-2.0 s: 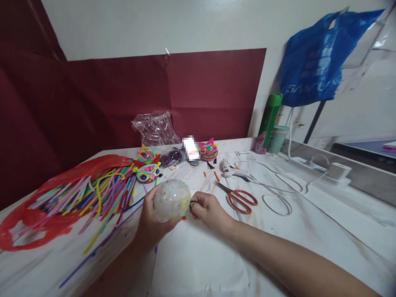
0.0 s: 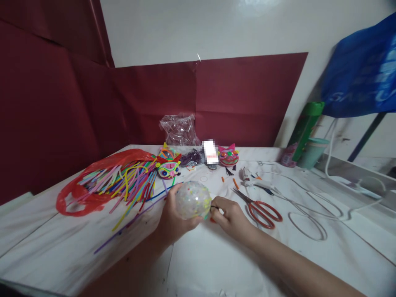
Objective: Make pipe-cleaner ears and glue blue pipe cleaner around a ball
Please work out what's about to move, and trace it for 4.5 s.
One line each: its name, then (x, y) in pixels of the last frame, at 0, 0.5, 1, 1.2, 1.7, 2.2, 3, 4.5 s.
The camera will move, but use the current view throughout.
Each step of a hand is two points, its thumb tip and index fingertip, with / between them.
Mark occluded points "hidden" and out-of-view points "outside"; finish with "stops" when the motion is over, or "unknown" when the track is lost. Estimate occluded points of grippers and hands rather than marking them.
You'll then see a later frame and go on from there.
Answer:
clear plastic ball with colored flecks: (193, 200) (192, 200) (171, 182) (179, 187) (190, 195) (191, 195) (197, 201) (170, 179)
small black pipe-cleaner scrap: (214, 207) (213, 207) (227, 170) (228, 170) hidden hidden hidden hidden
left hand: (198, 217)/(182, 186) (192, 210)/(181, 184) (172, 183)/(163, 173) (179, 190)/(169, 175) (183, 190)/(185, 182) (194, 203)/(179, 180) (196, 218)/(186, 185) (172, 182)/(161, 170)
right hand: (213, 209)/(215, 219) (214, 212)/(215, 218) (224, 174)/(225, 172) (223, 177)/(218, 178) (210, 196)/(207, 200) (207, 200)/(207, 189) (202, 217)/(206, 185) (214, 215)/(216, 212)

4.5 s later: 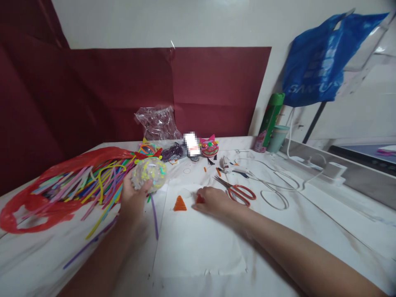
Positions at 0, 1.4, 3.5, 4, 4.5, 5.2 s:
clear plastic ball with colored flecks: (149, 175) (142, 173) (153, 177) (154, 177) (150, 174) (157, 178)
orange pipe-cleaner triangle: (180, 204) (170, 201) (196, 166) stops
orange pipe-cleaner triangle: (200, 198) (176, 198) hidden hidden hidden hidden
white paper sheet: (198, 235) (198, 235) (318, 197) (333, 210) stops
left hand: (150, 177)/(138, 166) (145, 178)/(126, 163) (162, 180)/(146, 173) (156, 177)/(144, 173) (152, 177)/(138, 167) (156, 181)/(148, 171)
right hand: (197, 205)/(199, 202) (173, 208)/(177, 202) (329, 165)/(332, 165) (240, 204)/(235, 197) (239, 193)/(234, 192) (246, 196)/(247, 196)

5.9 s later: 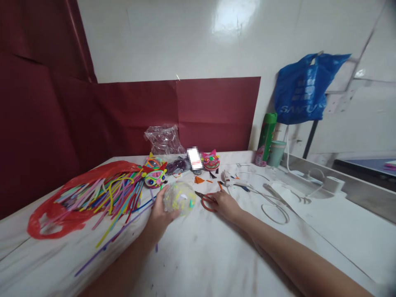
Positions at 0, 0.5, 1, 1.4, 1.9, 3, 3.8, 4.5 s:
clear plastic ball with colored flecks: (179, 199) (195, 204) (193, 206) (195, 204) (193, 207) (189, 206) (192, 204) (194, 205)
left hand: (179, 210)/(168, 186) (192, 221)/(187, 189) (190, 220)/(181, 191) (189, 220)/(185, 194) (191, 223)/(184, 192) (179, 199)/(183, 193) (191, 216)/(180, 191) (193, 221)/(184, 192)
right hand: (214, 202)/(212, 204) (206, 216)/(200, 190) (202, 222)/(201, 192) (200, 221)/(203, 190) (199, 224)/(202, 191) (201, 218)/(200, 194) (201, 213)/(198, 196) (204, 213)/(199, 192)

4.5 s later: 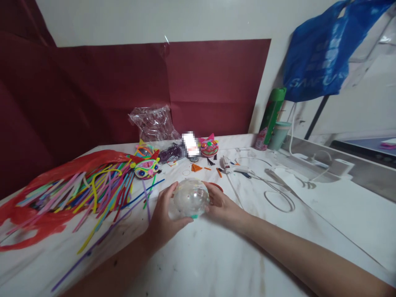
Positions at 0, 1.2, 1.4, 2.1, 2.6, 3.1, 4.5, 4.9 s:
clear plastic ball with colored flecks: (191, 199) (192, 199) (191, 201) (190, 199) (191, 200) (191, 201) (191, 202) (196, 191)
left hand: (190, 216)/(178, 184) (190, 215)/(182, 186) (189, 211)/(183, 187) (185, 207)/(181, 184) (187, 216)/(179, 182) (186, 218)/(179, 182) (181, 210)/(182, 187) (187, 204)/(185, 195)
right hand: (204, 210)/(197, 184) (206, 197)/(197, 191) (204, 197)/(196, 194) (203, 209)/(196, 189) (202, 218)/(197, 185) (199, 220)/(199, 183) (205, 202)/(193, 191) (201, 209)/(207, 179)

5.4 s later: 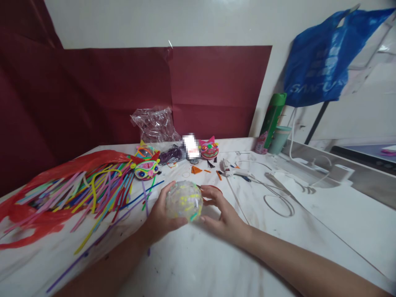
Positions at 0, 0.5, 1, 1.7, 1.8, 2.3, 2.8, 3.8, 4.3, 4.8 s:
clear plastic ball with colored flecks: (184, 202) (190, 209) (185, 204) (179, 198) (177, 198) (176, 195) stops
white hot glue gun: (225, 167) (225, 167) (225, 167) (225, 167) (225, 166) (212, 176) (203, 190) stops
left hand: (187, 219)/(175, 183) (191, 229)/(180, 188) (184, 216)/(178, 186) (181, 207)/(170, 183) (180, 206)/(168, 183) (181, 208)/(167, 182) (179, 205)/(165, 181) (175, 207)/(168, 181) stops
right hand: (199, 221)/(199, 193) (197, 231)/(198, 190) (200, 215)/(198, 185) (230, 171)/(232, 167) (232, 171)/(233, 167) (217, 183)/(217, 194) (208, 203)/(203, 201) (207, 208)/(203, 209) unknown

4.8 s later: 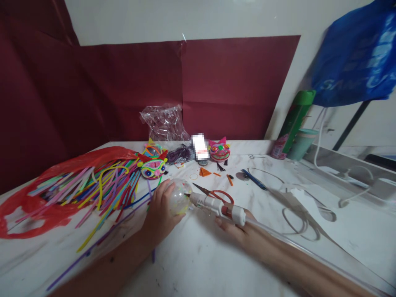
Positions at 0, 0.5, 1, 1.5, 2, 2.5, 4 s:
right hand: (218, 217)/(207, 210) (219, 217)/(208, 209) (220, 216)/(208, 206) (218, 218)/(208, 209) (218, 217)/(205, 203) (218, 218)/(206, 207) (220, 211)/(218, 220)

